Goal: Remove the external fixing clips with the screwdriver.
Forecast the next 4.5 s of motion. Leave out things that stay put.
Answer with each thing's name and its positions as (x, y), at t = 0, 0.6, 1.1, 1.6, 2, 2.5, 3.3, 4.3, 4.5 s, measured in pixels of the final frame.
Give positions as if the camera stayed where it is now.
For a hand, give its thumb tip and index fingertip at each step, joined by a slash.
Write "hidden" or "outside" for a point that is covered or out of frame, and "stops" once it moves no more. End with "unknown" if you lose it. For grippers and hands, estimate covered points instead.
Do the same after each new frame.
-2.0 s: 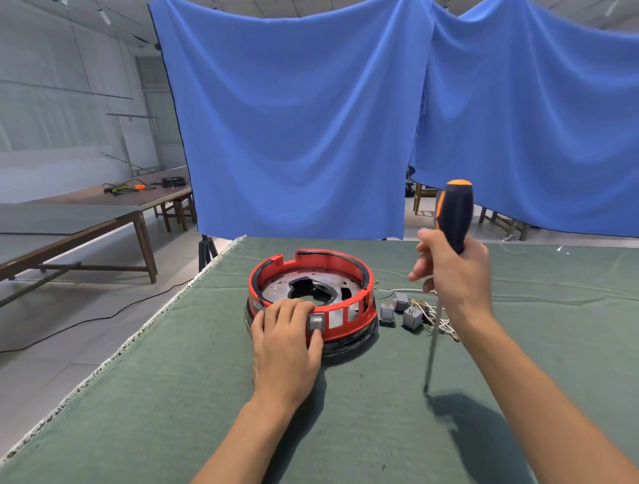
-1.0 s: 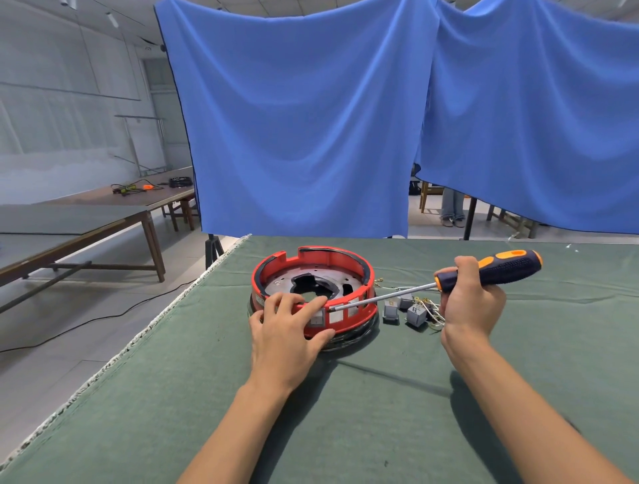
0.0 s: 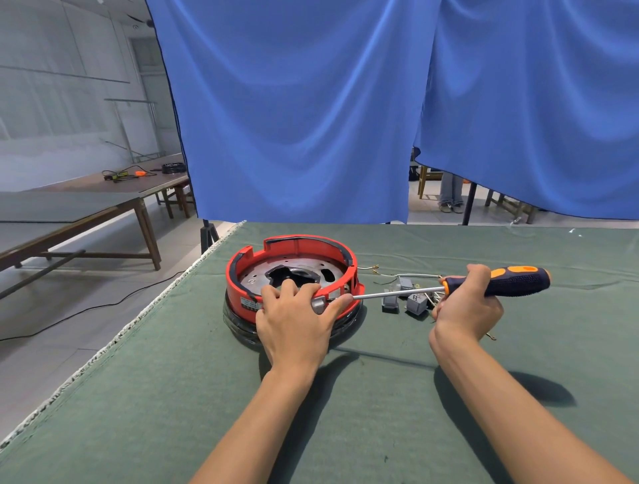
black and orange screwdriver: (449, 287) (443, 289) (453, 292) (454, 296) (453, 301) (449, 291) (452, 282) (366, 201) (354, 198)
left hand: (346, 292)/(318, 284) (342, 293)/(317, 289) (330, 305)/(316, 290) (347, 294)/(321, 287) (350, 295)/(321, 288) (349, 294)/(321, 292) (331, 300)/(317, 284) (333, 291)/(324, 280) (344, 290)/(327, 287)
right hand: (467, 267)/(445, 280) (463, 271)/(449, 288) (474, 274)/(458, 289) (476, 278)/(450, 290) (475, 285)/(449, 296) (469, 274)/(448, 286) (472, 259)/(441, 273) (355, 163)/(381, 201) (345, 159)/(363, 189)

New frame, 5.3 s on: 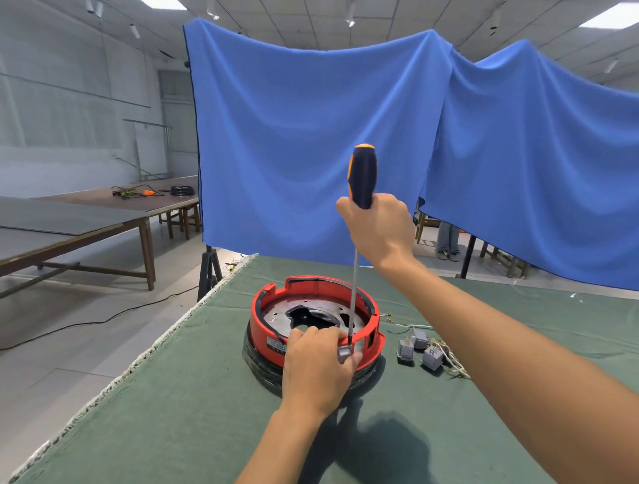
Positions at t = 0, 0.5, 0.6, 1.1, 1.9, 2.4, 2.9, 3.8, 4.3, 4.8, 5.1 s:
black and orange screwdriver: (357, 239) (398, 262) (392, 257) (348, 241) (387, 248) (390, 253) (387, 252) (303, 245) (345, 237) (365, 240) (352, 236)
left hand: (362, 341)/(349, 334) (362, 340)/(348, 331) (361, 341)/(348, 331) (361, 340)/(346, 337) (352, 350)/(325, 332) (349, 348)/(324, 331) stops
right hand: (346, 201)/(361, 226) (390, 228)/(410, 258) (385, 225)/(401, 252) (334, 202)/(349, 225) (381, 217)/(390, 244) (383, 222)/(390, 248) (381, 222)/(388, 247) (280, 215)/(299, 229) (334, 212)/(351, 231) (357, 212)/(371, 235) (343, 204)/(351, 228)

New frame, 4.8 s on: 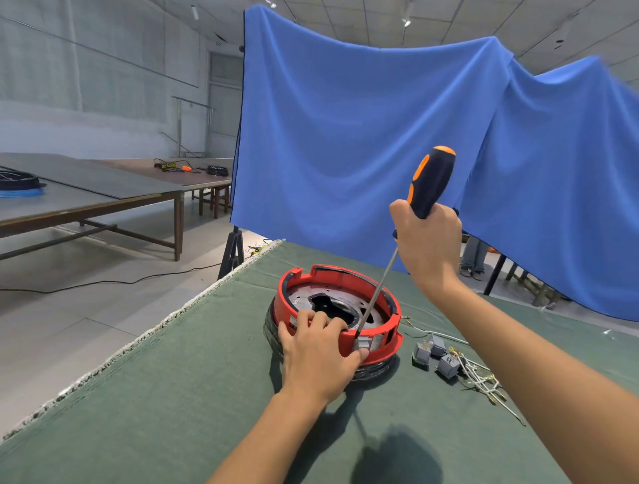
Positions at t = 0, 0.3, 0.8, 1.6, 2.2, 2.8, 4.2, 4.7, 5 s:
black and orange screwdriver: (402, 237) (389, 232) (332, 234) (489, 290) (479, 284) (451, 279) (438, 250) (499, 325) (492, 342)
left hand: (365, 342)/(346, 322) (366, 343)/(346, 322) (367, 341)/(348, 330) (378, 348)/(369, 323) (376, 344)/(368, 321) (376, 340)/(369, 318) (379, 341)/(369, 323) (376, 347)/(367, 327) (377, 350)/(365, 330)
right hand: (399, 208)/(408, 233) (385, 199)/(389, 224) (311, 205)/(335, 220) (499, 263)/(487, 281) (489, 258)/(477, 280) (457, 243)/(462, 282) (441, 217)/(436, 242) (521, 306)/(497, 316) (514, 326)/(491, 334)

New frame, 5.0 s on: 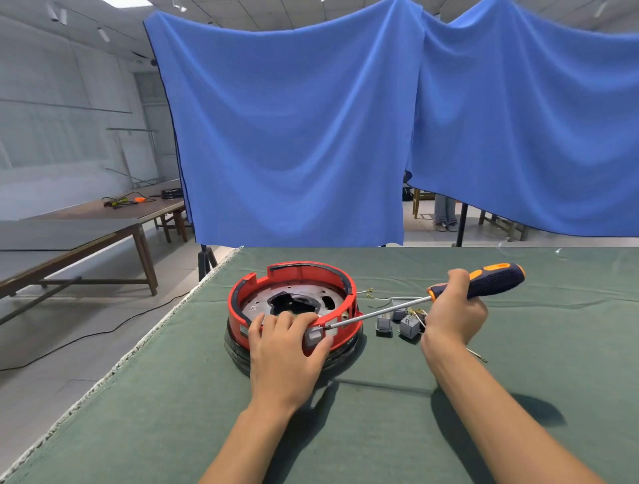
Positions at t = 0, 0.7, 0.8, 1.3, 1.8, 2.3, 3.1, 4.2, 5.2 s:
black and orange screwdriver: (435, 294) (408, 287) (404, 283) (426, 295) (428, 300) (399, 280) (428, 303) (383, 282) (429, 308)
left hand: (330, 333)/(317, 317) (343, 341)/(326, 327) (344, 340)/(325, 326) (332, 344)/(311, 318) (345, 345)/(317, 322) (343, 349)/(312, 312) (331, 361)/(310, 324) (337, 360)/(316, 324) (334, 347)/(311, 312)
right hand: (451, 273)/(432, 286) (422, 260)/(411, 276) (415, 255)/(406, 271) (444, 273)/(428, 286) (448, 280)/(430, 291) (410, 253)/(400, 270) (448, 282)/(428, 295) (390, 255)/(379, 272) (449, 288)/(431, 299)

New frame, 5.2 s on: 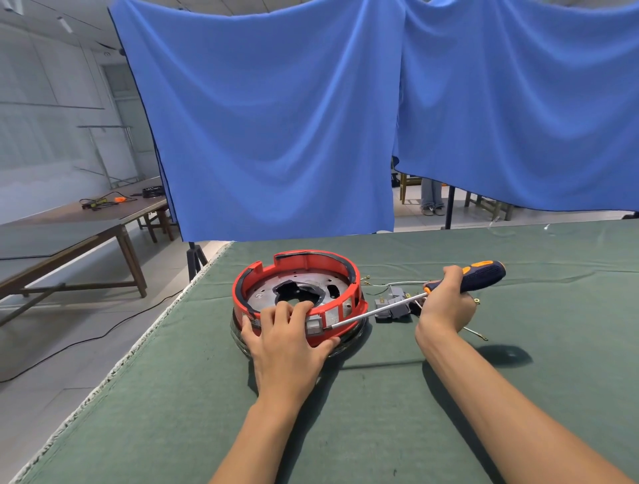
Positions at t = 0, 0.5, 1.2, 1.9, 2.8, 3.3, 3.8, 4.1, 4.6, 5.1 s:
black and orange screwdriver: (428, 291) (428, 295) (400, 276) (416, 288) (425, 282) (378, 223) (333, 213) (327, 216) (313, 214) (282, 217)
left hand: (336, 337)/(311, 303) (337, 339)/(310, 306) (341, 338)/(323, 301) (339, 336)/(319, 298) (337, 337)/(311, 295) (319, 330)/(306, 306) (318, 322)/(303, 301) (317, 322)/(303, 299) (325, 322)/(305, 306) (327, 323)/(305, 315)
right hand: (448, 270)/(430, 282) (448, 276)/(429, 287) (413, 250)/(400, 267) (434, 267)/(413, 282) (441, 260)/(424, 276) (381, 182)/(374, 211) (325, 174)/(334, 210) (310, 175)/(330, 211) (295, 175)/(319, 206) (259, 175)/(276, 194)

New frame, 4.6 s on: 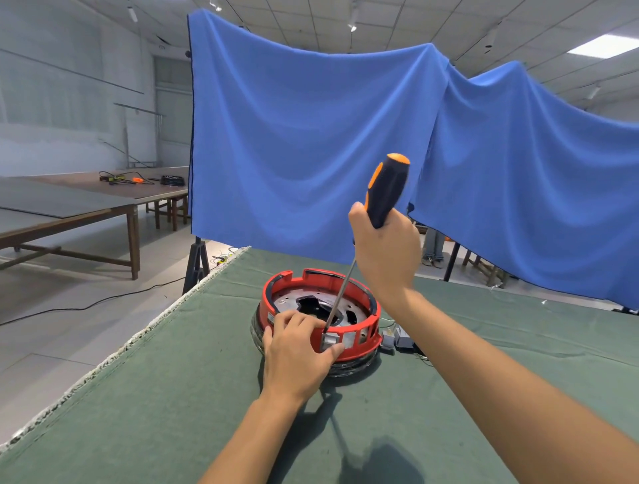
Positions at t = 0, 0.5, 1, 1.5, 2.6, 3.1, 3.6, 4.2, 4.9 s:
black and orange screwdriver: (363, 242) (326, 237) (329, 236) (328, 286) (317, 265) (313, 251) (275, 263) (274, 261) (343, 239)
right hand: (359, 206)/(368, 236) (314, 197)/(326, 216) (318, 198)/(333, 219) (315, 255)/(336, 279) (303, 231)/(329, 249) (296, 225)/(324, 238) (246, 242)/(279, 247) (244, 241)/(273, 244) (331, 210)/(343, 231)

